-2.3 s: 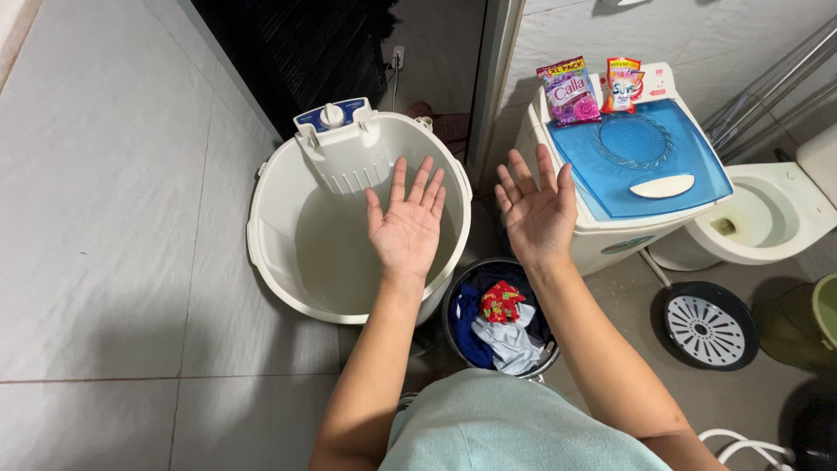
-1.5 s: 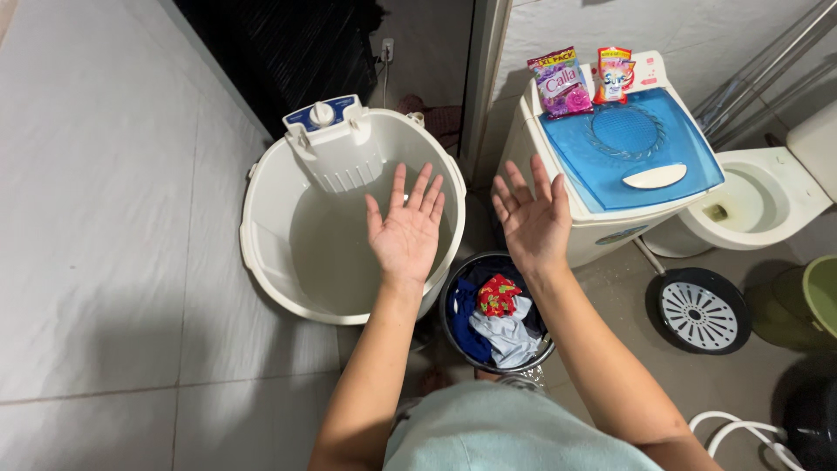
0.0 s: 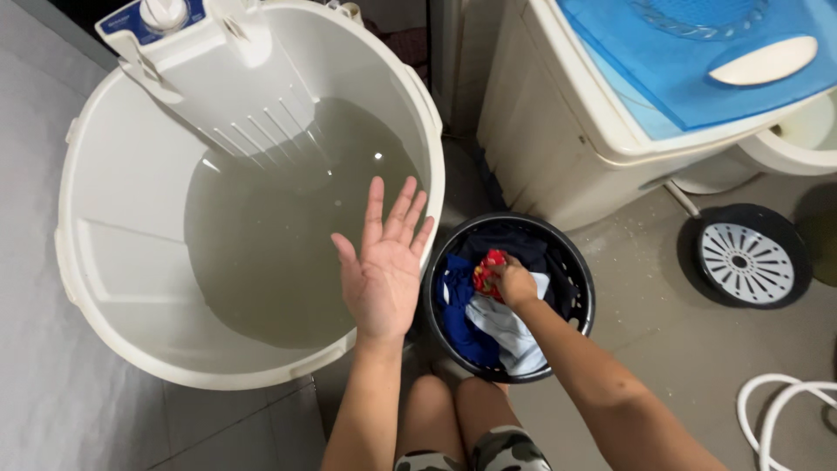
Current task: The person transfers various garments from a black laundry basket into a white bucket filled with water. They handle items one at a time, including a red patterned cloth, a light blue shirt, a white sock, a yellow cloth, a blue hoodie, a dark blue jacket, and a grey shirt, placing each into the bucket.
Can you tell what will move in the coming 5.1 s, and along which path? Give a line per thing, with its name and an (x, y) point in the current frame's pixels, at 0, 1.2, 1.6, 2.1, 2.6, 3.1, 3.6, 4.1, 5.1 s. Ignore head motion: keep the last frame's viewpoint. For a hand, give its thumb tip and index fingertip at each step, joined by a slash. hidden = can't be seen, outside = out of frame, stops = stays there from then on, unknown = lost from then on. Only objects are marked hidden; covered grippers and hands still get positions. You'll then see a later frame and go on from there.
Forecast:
red patterned cloth: (489, 272) (399, 177) (278, 198) (263, 219) (317, 234) (327, 226) stops
light blue and grey shirt: (513, 330) (513, 330) (513, 330) (513, 330) (513, 330) (514, 316) (517, 307) (567, 288) (578, 264)
left hand: (331, 238)/(381, 180) (288, 185)/(273, 144) (269, 116)/(291, 129) (187, 211)/(154, 180) (340, 207)/(322, 197) (485, 236)/(496, 220) (470, 263)/(480, 242) (513, 267)/(511, 254) (506, 248)/(491, 199)
right hand: (487, 277)/(487, 265) (527, 58)/(513, 75) (328, 210)/(361, 125) (355, 171)/(357, 152) (486, 238)/(485, 233) (481, 286)/(486, 269) (489, 277)/(494, 274) (579, 232)/(570, 238) (627, 187)/(607, 192)

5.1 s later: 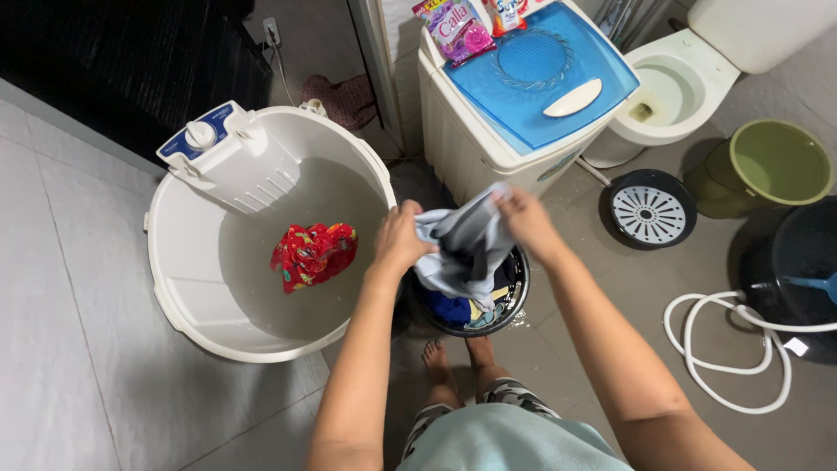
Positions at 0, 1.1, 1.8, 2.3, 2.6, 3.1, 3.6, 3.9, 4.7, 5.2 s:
light blue and grey shirt: (462, 249) (457, 244) (441, 254) (426, 239) (454, 233) (462, 197) (458, 199) (410, 173) (300, 194) (291, 230)
left hand: (431, 247)/(416, 217) (441, 197)/(444, 180) (441, 190)/(453, 194) (407, 231)/(394, 193) (361, 206)/(361, 194) (395, 186)/(358, 144) (331, 168)/(341, 157) (290, 114)/(295, 118) (237, 139)/(217, 140) (204, 209)/(213, 184)
right hand: (496, 196)/(489, 200) (458, 211)/(454, 214) (465, 245)/(461, 223) (485, 208)/(488, 206) (510, 193)/(513, 161) (552, 143)/(546, 129) (530, 164)/(534, 128) (517, 89)/(521, 90) (353, 188)/(355, 179) (324, 194)/(318, 181)

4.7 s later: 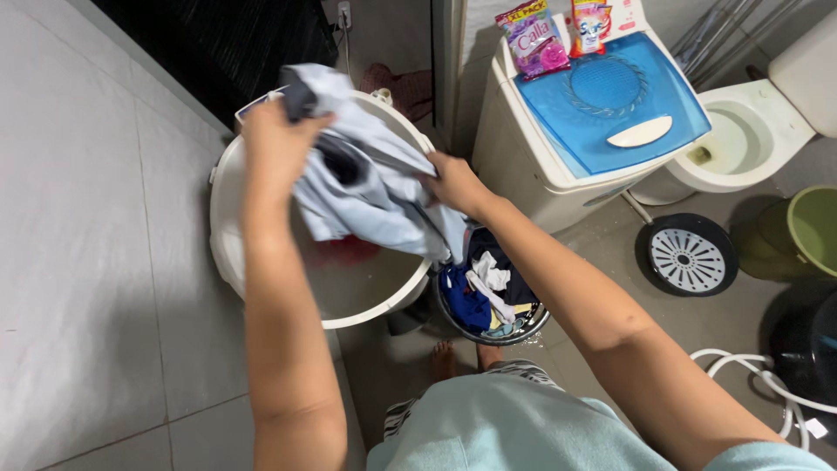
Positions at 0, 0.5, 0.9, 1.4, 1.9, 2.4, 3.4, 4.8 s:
light blue and grey shirt: (373, 177) (357, 213) (381, 245) (382, 255) (347, 249) stops
white sock with dark grey sole: (494, 275) (494, 275) (494, 275) (494, 275) (494, 275) (492, 262) (492, 258) (499, 268)
left hand: (333, 115)/(313, 114) (280, 177)/(292, 155) (330, 215)/(327, 198) (327, 210)/(331, 196) (481, 241)/(484, 235) (473, 266)/(475, 250) (488, 241)/(472, 240) (495, 242)/(507, 251)
right hand: (419, 179)/(421, 170) (385, 181)/(381, 167) (419, 247)/(420, 223) (405, 238)/(404, 234) (490, 227)/(493, 224) (490, 279)/(484, 266) (498, 267)/(499, 256) (514, 249)/(503, 247)

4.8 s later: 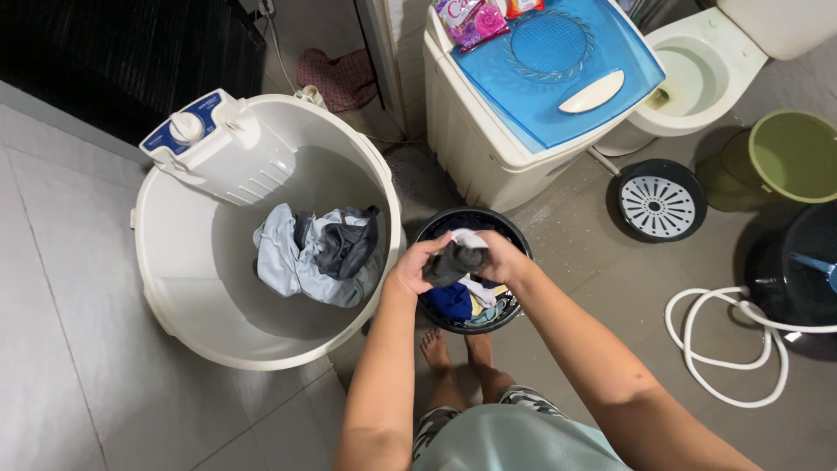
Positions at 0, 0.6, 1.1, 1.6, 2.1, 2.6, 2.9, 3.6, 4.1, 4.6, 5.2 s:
white sock with dark grey sole: (455, 258) (430, 216) (374, 210) (360, 228) stops
white sock with stained sole: (480, 292) (480, 292) (480, 292) (480, 292) (480, 292) (449, 267) (449, 269) (447, 250) (442, 256) (454, 260) (449, 239)
left hand: (445, 233)/(458, 241) (394, 218)/(395, 214) (316, 196)/(323, 203) (323, 220)/(315, 216) (437, 242)/(436, 237) (431, 259)/(433, 253) (433, 261)/(434, 253) (452, 246)/(439, 231) (441, 238)/(436, 225) (442, 237)/(440, 241) (433, 232)/(429, 231)
right hand: (466, 237)/(455, 237) (482, 187)/(485, 191) (439, 188)/(435, 190) (388, 212)/(384, 206) (450, 238)/(448, 233) (455, 275)/(450, 270) (453, 270)/(454, 267) (463, 232)/(461, 222) (447, 247)/(450, 238) (451, 248)/(448, 237) (458, 243)/(463, 235)

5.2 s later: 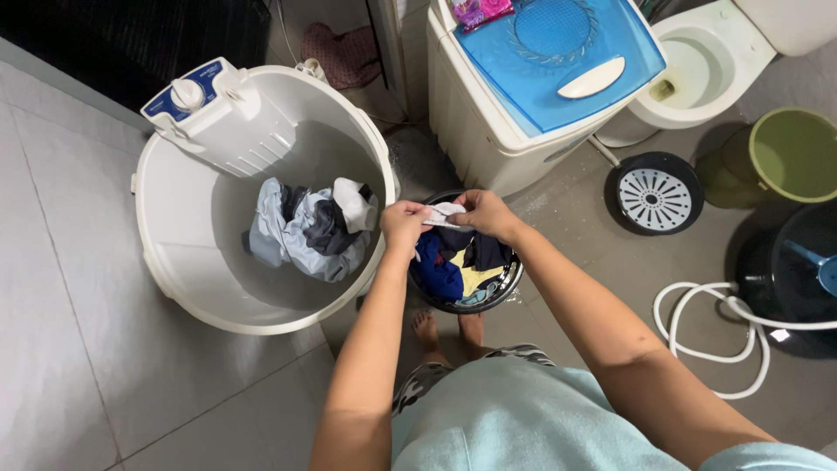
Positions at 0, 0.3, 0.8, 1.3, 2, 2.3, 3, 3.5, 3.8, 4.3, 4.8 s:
white sock with stained sole: (443, 216) (440, 215) (435, 218) (423, 218) (420, 217) (431, 210) (429, 209) (429, 206) (431, 213) (410, 215) (351, 219)
left hand: (428, 209)/(424, 209) (437, 217)/(422, 207) (433, 215)/(430, 206) (415, 210)/(426, 206) (406, 202)/(422, 201) (411, 207)/(417, 204) (407, 214)/(406, 206) (402, 198)/(401, 196) (381, 201)/(389, 197) (361, 209)/(355, 206) (289, 224)/(282, 220)
right hand: (452, 220)/(457, 212) (453, 205)/(451, 201) (448, 207)/(446, 201) (441, 212)/(437, 205) (443, 194)/(420, 205) (443, 192)/(429, 197) (442, 185)/(432, 187) (452, 189)/(437, 188) (460, 208)/(448, 203) (459, 214)/(452, 211) (410, 197)/(399, 207)

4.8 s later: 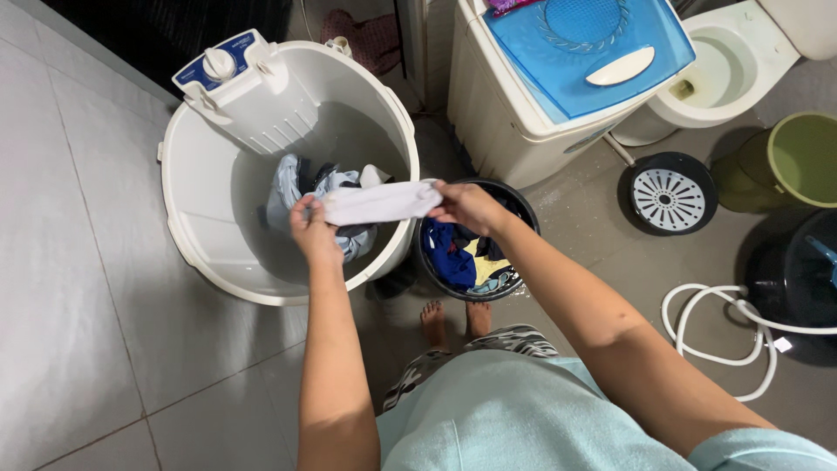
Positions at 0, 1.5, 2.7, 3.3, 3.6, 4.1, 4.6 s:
white sock with stained sole: (379, 203) (340, 256) stops
royal blue garment: (450, 256) (446, 251) (478, 228) (501, 214) (483, 203) (493, 233) (475, 242)
yellow cloth: (487, 264) (487, 264) (487, 264) (487, 264) (487, 264) (487, 264) (510, 220)
light blue and navy printed garment: (493, 283) (493, 283) (500, 269) (525, 288) (525, 289) (509, 301) (509, 301)
left hand: (317, 205)/(310, 201) (429, 239)/(431, 215) (489, 209)/(488, 196) (501, 215)/(492, 202) (493, 198)/(477, 189) (475, 230)/(475, 215) (469, 243)/(456, 226)
right hand: (440, 182)/(427, 193) (450, 273)/(456, 244) (494, 235)/(492, 231) (516, 211)/(509, 179) (517, 256)/(517, 212) (518, 272)/(527, 251) (505, 248)/(517, 223)

